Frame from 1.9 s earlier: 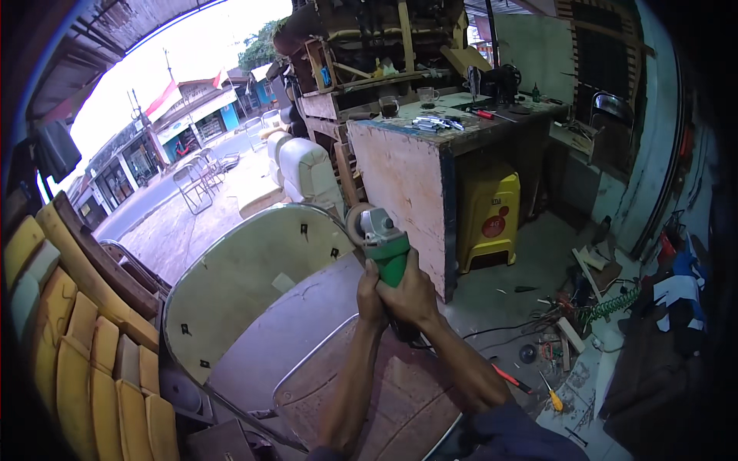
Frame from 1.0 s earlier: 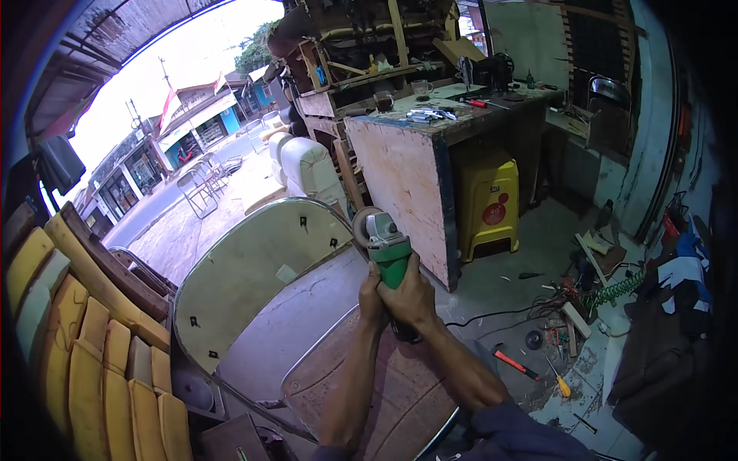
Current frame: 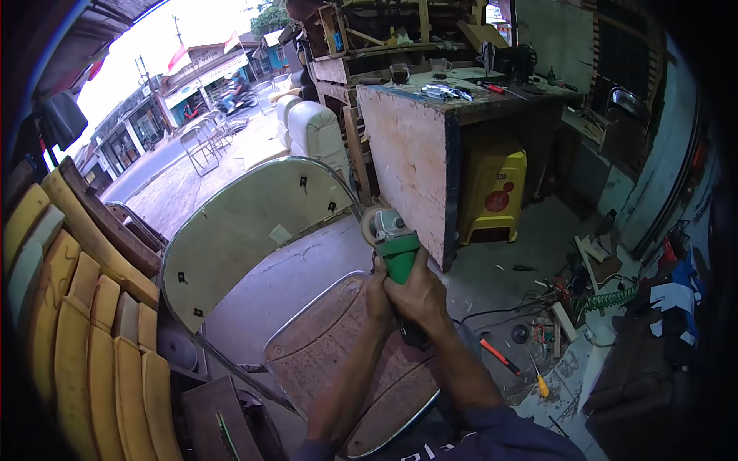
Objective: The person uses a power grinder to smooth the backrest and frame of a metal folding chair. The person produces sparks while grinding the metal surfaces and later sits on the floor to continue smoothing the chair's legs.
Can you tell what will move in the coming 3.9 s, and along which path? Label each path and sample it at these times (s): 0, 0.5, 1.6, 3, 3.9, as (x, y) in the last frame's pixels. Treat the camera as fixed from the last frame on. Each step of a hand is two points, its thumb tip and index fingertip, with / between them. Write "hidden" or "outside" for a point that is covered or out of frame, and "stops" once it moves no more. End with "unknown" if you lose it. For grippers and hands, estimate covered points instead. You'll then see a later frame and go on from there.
green angle grinder: (399, 258) (403, 277) (416, 260) (400, 257) (385, 270)
left hand: (379, 261)/(403, 256) (379, 271)/(404, 263) (391, 273)/(413, 265) (377, 263)/(407, 251) (364, 271)/(389, 257)
right hand: (387, 277)/(418, 257) (391, 287)/(425, 258) (403, 286)/(429, 262) (386, 276)/(417, 244) (379, 285)/(406, 245)

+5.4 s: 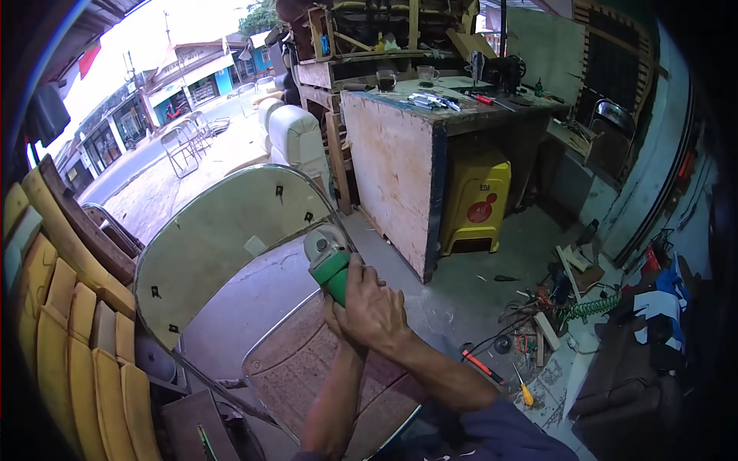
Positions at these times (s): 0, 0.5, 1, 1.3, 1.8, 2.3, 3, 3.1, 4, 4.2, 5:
green angle grinder: (333, 277) (338, 277) (345, 277) (368, 278) (388, 266) (383, 276) (330, 275) (326, 272) (333, 275) (327, 273) (381, 292)
left hand: (333, 287)/(359, 265) (330, 289)/(357, 261) (339, 289)/(365, 263) (346, 281)/(372, 267) (364, 266)/(382, 257) (357, 274)/(378, 257) (329, 293)/(352, 258) (327, 293)/(351, 257) (332, 291)/(356, 260) (331, 288)/(357, 260) (362, 297)/(393, 286)
right hand: (342, 303)/(366, 258) (344, 304)/(366, 256) (351, 304)/(373, 258) (362, 296)/(389, 265) (380, 283)/(400, 256) (375, 293)/(401, 257) (338, 296)/(353, 253) (337, 296)/(352, 253) (340, 300)/(361, 256) (339, 297)/(358, 254) (376, 312)/(404, 280)

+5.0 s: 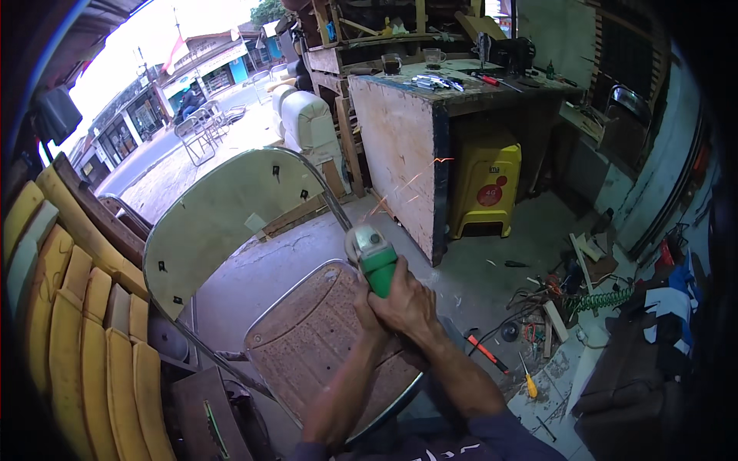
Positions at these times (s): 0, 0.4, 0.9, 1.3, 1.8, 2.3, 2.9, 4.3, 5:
green angle grinder: (379, 271) (391, 270) (390, 271) (387, 280) (365, 285) (346, 281) (345, 276) (259, 361) (255, 356)
left hand: (360, 275)/(392, 266) (365, 267)/(393, 260) (366, 270)/(390, 263) (361, 276)/(384, 265) (350, 284)/(374, 269) (339, 298)/(362, 268) (345, 294)/(368, 266) (240, 360)/(253, 350) (232, 360)/(246, 343)
right hand: (372, 290)/(402, 259) (378, 288)/(407, 263) (379, 287)/(408, 264) (374, 291)/(403, 266) (362, 307)/(388, 266) (347, 307)/(368, 262) (347, 302)/(368, 258) (249, 372)/(245, 348) (247, 371)/(255, 338)

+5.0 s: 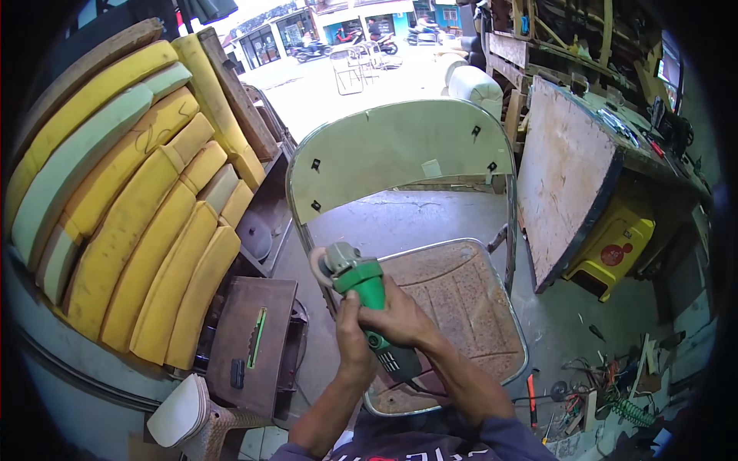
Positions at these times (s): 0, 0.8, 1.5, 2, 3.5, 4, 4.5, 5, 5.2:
green angle grinder: (368, 295) (376, 306) (372, 301) (375, 316) (337, 351) (341, 350) (334, 339) (405, 338) (476, 330)
left hand: (344, 289)/(364, 279) (360, 300)/(376, 294) (351, 304)/(372, 296) (354, 322)/(379, 313) (334, 365)/(363, 345) (332, 361)/(365, 345) (324, 352)/(350, 328) (388, 347)/(419, 336) (459, 332)/(482, 331)
right hand: (355, 307)/(373, 278) (367, 312)/(370, 293) (360, 315)/(381, 290) (365, 333)/(391, 310) (352, 371)/(363, 331) (349, 368)/(362, 328) (345, 359)/(357, 318) (406, 359)/(431, 323) (466, 345)/(498, 320)

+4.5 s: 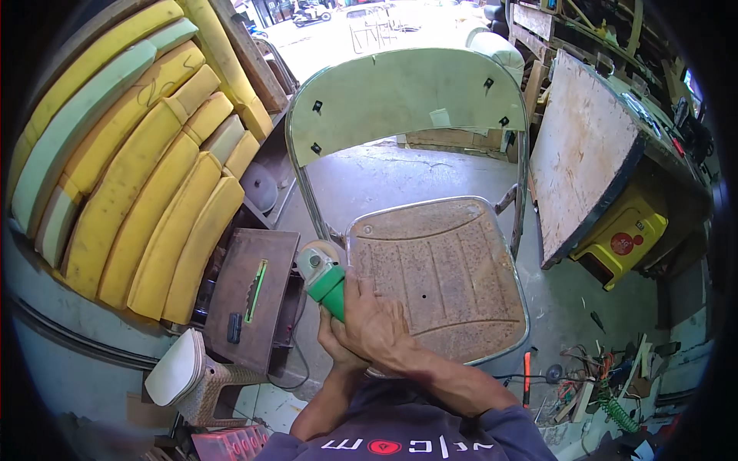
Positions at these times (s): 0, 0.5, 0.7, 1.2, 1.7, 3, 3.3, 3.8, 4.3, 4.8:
green angle grinder: (330, 293) (404, 296) (479, 296) (499, 250) (494, 242) (492, 213) (505, 218) (570, 366) (557, 379) (548, 366)
metal folding chair: (424, 245) (424, 245) (424, 245) (424, 245) (424, 245) (424, 245) (424, 245) (445, 257) (439, 245) (424, 237)
left hand: (319, 306)/(348, 282) (385, 305)/(419, 296) (461, 296)/(485, 298) (484, 252)/(514, 255) (487, 252)/(514, 253) (485, 221)/(509, 222) (498, 226)/(522, 226) (511, 134)/(506, 135) (489, 320)/(503, 290) (391, 352)/(422, 332)
right hand: (339, 314)/(355, 271) (403, 319)/(432, 283) (467, 310)/(503, 288) (489, 273)/(529, 251) (486, 270)/(526, 243) (490, 241)/(530, 210) (501, 244)/(541, 220) (559, 365)/(574, 355) (551, 381)/(560, 371) (542, 368)/(550, 360)

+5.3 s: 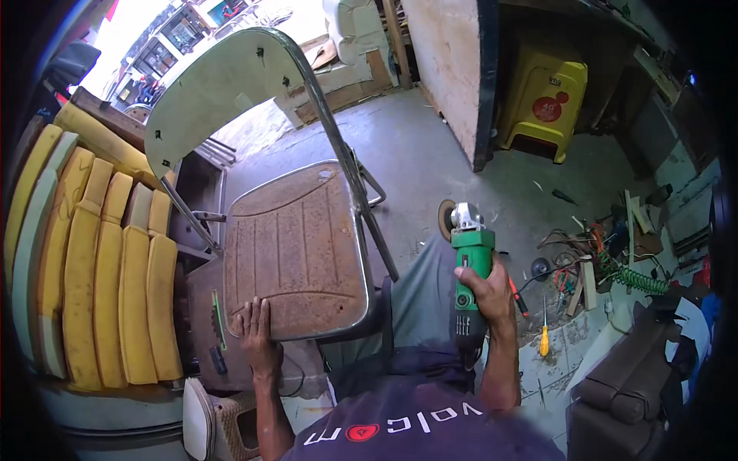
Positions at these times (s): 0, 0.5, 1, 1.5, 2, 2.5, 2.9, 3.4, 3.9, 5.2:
green angle grinder: (472, 260) (429, 276) (412, 295) (483, 264) (531, 318) (531, 340) (535, 315) (553, 264) (509, 278) (523, 213)
metal folding chair: (288, 222) (288, 236) (288, 236) (305, 171) (344, 144) stops
left hand: (267, 339)/(264, 302) (266, 348)/(258, 318) (272, 343)/(258, 315) (314, 282)/(297, 243) (484, 312)/(504, 274) (448, 397)/(483, 398) (459, 349)/(483, 331) (468, 274)/(474, 256) (568, 298)/(581, 277) (393, 311)/(393, 284)
right hand: (461, 270)/(471, 254) (427, 300)/(439, 253) (425, 322)/(420, 270) (473, 284)/(487, 252) (548, 324)/(530, 298) (552, 350)/(535, 318) (559, 325)/(543, 282) (565, 267)/(548, 259) (529, 285)/(509, 278) (513, 225)/(527, 223)

